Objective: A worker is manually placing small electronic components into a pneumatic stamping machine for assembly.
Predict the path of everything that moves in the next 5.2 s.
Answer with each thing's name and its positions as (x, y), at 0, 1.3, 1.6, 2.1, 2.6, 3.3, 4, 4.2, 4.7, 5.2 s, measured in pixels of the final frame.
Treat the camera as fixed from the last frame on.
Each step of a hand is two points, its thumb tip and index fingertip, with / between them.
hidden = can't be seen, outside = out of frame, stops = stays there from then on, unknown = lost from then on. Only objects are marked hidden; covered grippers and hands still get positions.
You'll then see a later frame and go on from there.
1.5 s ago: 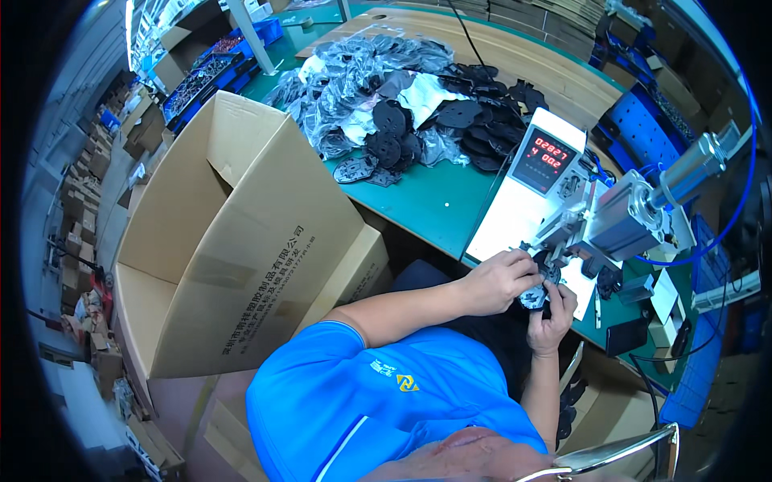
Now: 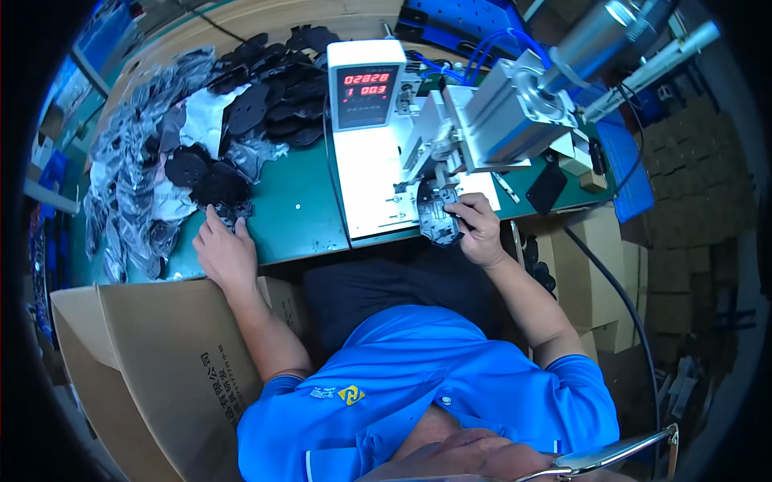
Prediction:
black oval plastic plate: (438, 212) (444, 239) (544, 249) (539, 271) hidden hidden hidden hidden hidden hidden
black oval plastic plate: (224, 217) (199, 228) (268, 231) (400, 244) (444, 219) (437, 214) (435, 215) (435, 216) (432, 215) (440, 211)
black oval plastic plate: hidden hidden hidden hidden hidden hidden (286, 234) (292, 235) (283, 237) (324, 232)
left hand: (237, 221)/(206, 205) (197, 245)/(186, 233) (260, 237)/(251, 234) (369, 253)/(388, 228) (411, 231)/(434, 211) (391, 243)/(407, 214) (310, 246)/(283, 227) (315, 260)/(297, 233) (287, 244)/(282, 236) (331, 238)/(326, 229)
right hand: (459, 221)/(446, 207) (458, 244)/(460, 231) (550, 266)/(553, 247) (547, 280)/(552, 268) (460, 251)/(466, 223) (449, 233)/(445, 206) (443, 229)/(445, 205) (449, 232)/(445, 205) (445, 234)/(440, 208) (448, 226)/(446, 203)

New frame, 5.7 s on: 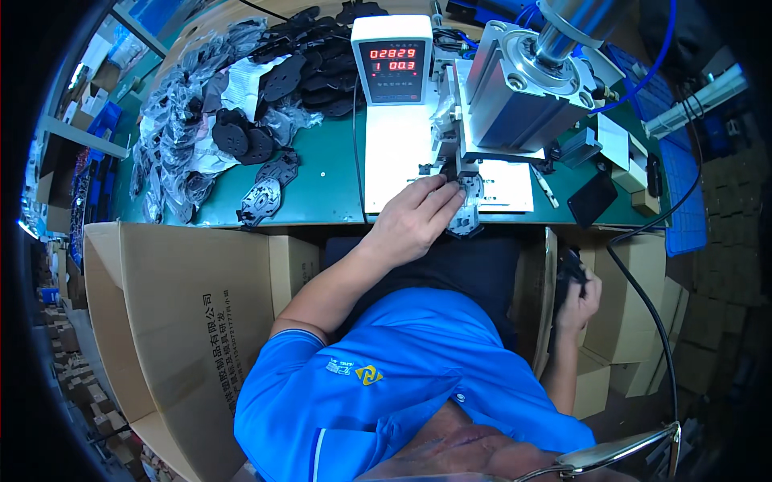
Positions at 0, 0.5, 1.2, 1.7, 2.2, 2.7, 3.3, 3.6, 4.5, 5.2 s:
black oval plastic plate: (462, 201) (464, 203) (465, 200) (464, 200) (463, 200) (458, 199) (559, 251) (580, 297) hidden hidden
black oval plastic plate: (259, 202) (259, 202) (259, 202) (286, 201) (320, 204) (338, 190) (466, 202) (464, 202) stops
black oval plastic plate: (280, 169) (280, 169) (280, 169) (280, 169) (280, 169) (280, 169) (280, 169) (280, 169) (280, 169) (310, 178)
left hand: (439, 217)/(462, 193) (442, 217)/(462, 194) (370, 213)/(373, 180) (316, 198)/(307, 189) (335, 228)/(330, 192) (330, 215)/(335, 189) (442, 221)/(463, 198) (444, 222)/(463, 197) (434, 221)/(461, 197) (340, 197)/(311, 172)
right hand: (575, 277)/(579, 264) (580, 297)/(593, 287) (474, 230)/(473, 199) (469, 229)/(471, 200) (470, 230)/(472, 201) (466, 230)/(469, 200) (559, 268)/(566, 251) (585, 299)/(590, 296) (522, 244)/(525, 226) (473, 223)/(474, 197)

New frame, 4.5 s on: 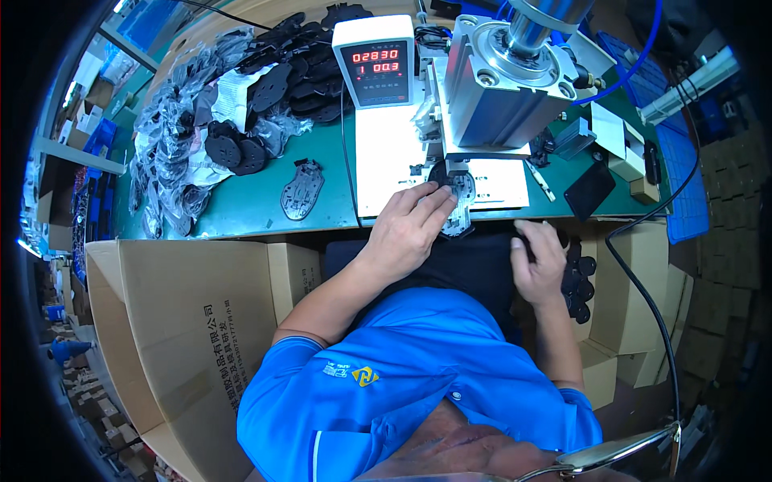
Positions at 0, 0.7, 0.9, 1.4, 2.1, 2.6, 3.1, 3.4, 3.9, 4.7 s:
black oval plastic plate: (454, 201) (452, 200) (450, 201) (453, 203) (448, 200) (475, 211) (585, 273) (583, 276) hidden hidden
black oval plastic plate: (302, 189) (301, 188) (306, 205) (330, 218) (372, 215) (416, 227) (451, 202) (458, 201) (449, 210) (446, 204)
left hand: (427, 222)/(452, 196) (332, 204)/(302, 181) (333, 225)/(305, 201) (337, 228)/(333, 215) (357, 229)/(362, 211) (385, 243)/(409, 218) (430, 218)/(449, 195) (434, 219)/(458, 195) (430, 220)/(451, 195) (246, 138)/(216, 136)
right hand: (518, 240)/(519, 222) (467, 222)/(466, 196) (469, 224)/(465, 196) (471, 224)/(467, 198) (465, 223)/(462, 197) (483, 229)/(489, 205) (588, 274)/(597, 264) (589, 292)/(602, 285) (479, 227)/(478, 200) (467, 221)/(466, 197)

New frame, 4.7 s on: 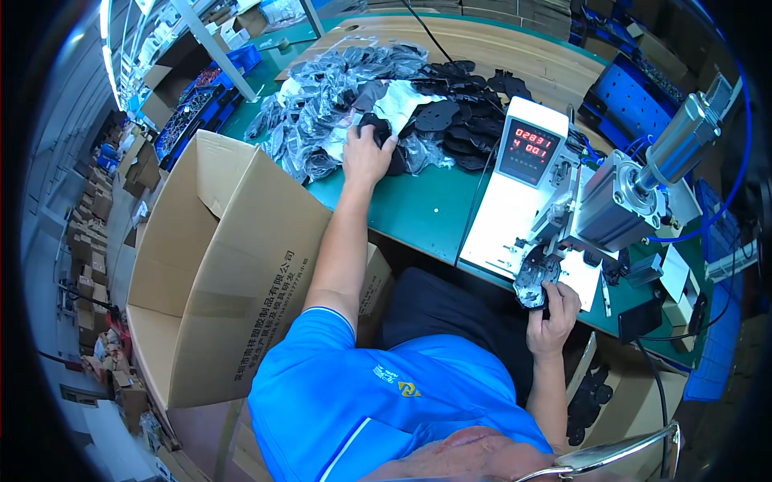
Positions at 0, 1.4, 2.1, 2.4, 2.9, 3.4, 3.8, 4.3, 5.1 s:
black oval plastic plate: (537, 277) (545, 296) (592, 412) hidden hidden hidden hidden hidden hidden
black oval plastic plate: (375, 130) (463, 271) (539, 281) (538, 280) (538, 281) (534, 277) (536, 282) (535, 278) (569, 316)
black oval plastic plate: hidden (395, 159) (395, 159) (395, 159) (395, 159) (391, 158) (392, 192) (439, 219) (449, 206)
left hand: (392, 142)/(366, 124) (447, 267)/(460, 261) (513, 287)/(539, 273) (510, 286)/(538, 272) (501, 283)/(530, 270) (380, 172)/(389, 140) (376, 199)/(381, 188) (423, 225)/(426, 215) (442, 217)/(447, 198)
right hand: (537, 303)/(546, 283) (547, 315)/(559, 298) (600, 415)/(613, 411) (599, 369)/(612, 357) (541, 306)/(548, 279) (536, 303)/(547, 278) (537, 305)/(548, 281) (534, 301)/(545, 278) (565, 334)/(579, 314)

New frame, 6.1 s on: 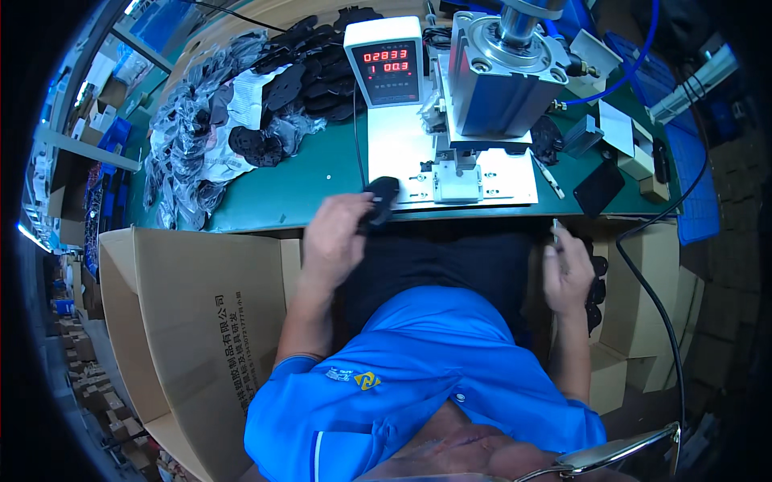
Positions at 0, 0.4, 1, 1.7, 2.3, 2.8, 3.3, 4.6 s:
black oval plastic plate: (379, 202) (463, 195) (462, 198) (460, 195) (459, 197) (456, 195) (522, 220) hidden
black oval plastic plate: (246, 142) (246, 142) (246, 142) (245, 145) (319, 191) (330, 211) (455, 208) (462, 193)
left hand: (360, 224)/(370, 200) (445, 216)/(460, 191) (371, 183)/(362, 148) (269, 149)/(255, 137) (350, 226)/(340, 194) (325, 237)/(330, 208) (433, 229)/(455, 204) (442, 208)/(461, 188)
right hand: (553, 249)/(555, 229) (488, 217)/(486, 189) (482, 221)/(474, 190) (479, 217)/(474, 188) (484, 220)/(474, 188) (477, 218)/(471, 189) (527, 238)/(534, 213) (542, 243)/(543, 229)

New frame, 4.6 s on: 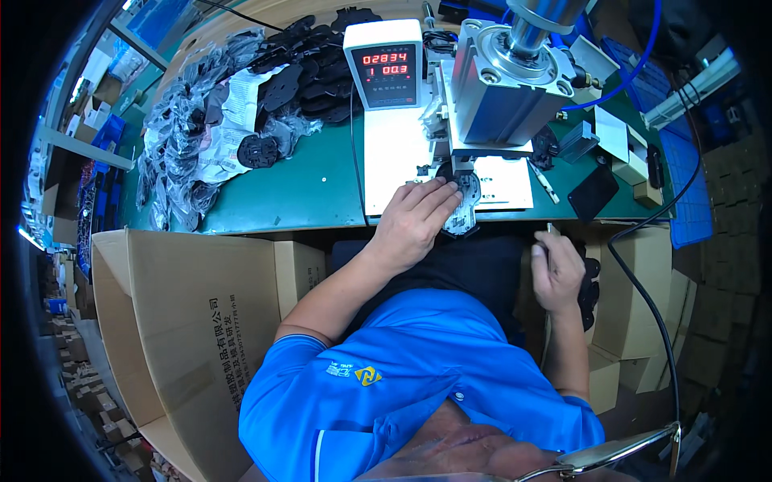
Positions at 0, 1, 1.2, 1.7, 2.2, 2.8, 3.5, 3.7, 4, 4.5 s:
black oval plastic plate: (460, 199) (460, 198) (458, 201) (456, 199) (457, 199) (554, 240) (583, 274) hidden hidden hidden
black oval plastic plate: (258, 151) (260, 154) (275, 173) (319, 201) (347, 207) (460, 202) stops
left hand: (439, 213)/(458, 193) (272, 160)/(257, 149) (290, 174)/(275, 160) (332, 232)/(323, 203) (336, 224)/(337, 198) (436, 224)/(454, 200) (442, 220)/(461, 197) (442, 221)/(460, 197) (438, 223)/(458, 197) (305, 112)/(292, 78)
right hand: (537, 248)/(538, 234) (465, 219)/(459, 193) (463, 222)/(458, 197) (473, 220)/(467, 196) (473, 218)/(468, 194) (557, 252)/(564, 235) (585, 289)/(596, 275) (542, 250)/(547, 225) (479, 224)/(472, 197) (474, 222)/(470, 197)

